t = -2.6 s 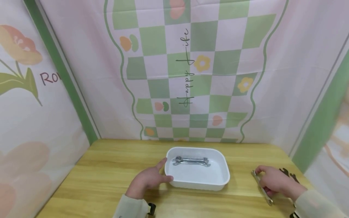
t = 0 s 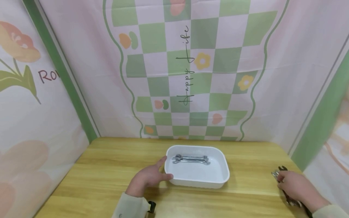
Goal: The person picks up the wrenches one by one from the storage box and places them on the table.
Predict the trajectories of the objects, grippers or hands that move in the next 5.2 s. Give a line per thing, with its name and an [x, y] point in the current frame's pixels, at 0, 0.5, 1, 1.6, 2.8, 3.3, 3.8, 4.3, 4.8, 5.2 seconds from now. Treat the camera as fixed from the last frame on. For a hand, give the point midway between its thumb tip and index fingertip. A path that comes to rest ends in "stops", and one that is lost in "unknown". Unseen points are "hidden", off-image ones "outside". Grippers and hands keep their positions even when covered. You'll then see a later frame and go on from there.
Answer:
medium silver wrench: [192, 157] [192, 157] [192, 157] [192, 157] [191, 162] [190, 163] [190, 160] [190, 158] [193, 151] [196, 142]
right hand: [284, 183] [279, 167] [235, 136] [197, 143] [198, 164] [197, 164] [196, 163] [197, 160] [198, 151] [202, 142]

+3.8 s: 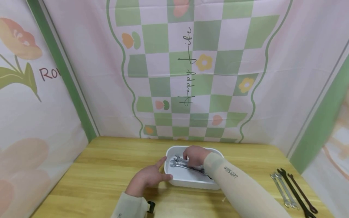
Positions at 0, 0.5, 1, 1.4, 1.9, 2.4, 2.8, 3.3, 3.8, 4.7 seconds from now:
medium silver wrench: [190, 160] [190, 159] [193, 152] [196, 143] [202, 142] [206, 143] [211, 143] [226, 148] [247, 173] [248, 188]
right hand: [195, 164] [196, 161] [198, 152] [202, 143] [207, 139] [211, 139] [216, 139] [231, 143] [251, 168] [252, 183]

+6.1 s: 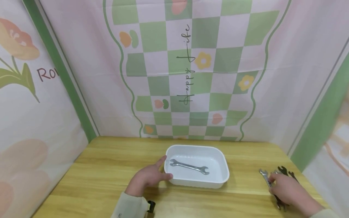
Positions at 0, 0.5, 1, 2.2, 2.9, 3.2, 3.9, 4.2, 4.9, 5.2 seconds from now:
large silver wrench: [189, 167] [189, 167] [189, 167] [189, 167] [189, 167] [189, 166] [189, 164] [189, 164] [188, 159] [189, 151]

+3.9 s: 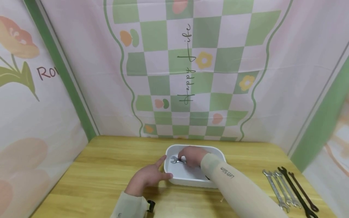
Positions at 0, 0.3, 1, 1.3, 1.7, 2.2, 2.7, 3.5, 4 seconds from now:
large silver wrench: [189, 163] [189, 164] [188, 159] [189, 151] [194, 141] [197, 137] [202, 137] [218, 137] [239, 144]
right hand: [191, 161] [192, 164] [189, 157] [190, 147] [197, 137] [201, 132] [206, 130] [222, 129] [242, 136]

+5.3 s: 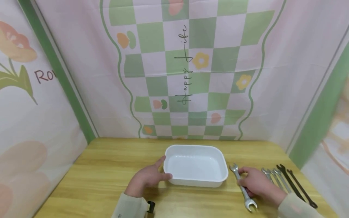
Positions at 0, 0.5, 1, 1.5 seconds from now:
large silver wrench: [243, 187] [245, 189] [257, 189] hidden
right hand: [245, 179] [247, 182] [258, 182] unknown

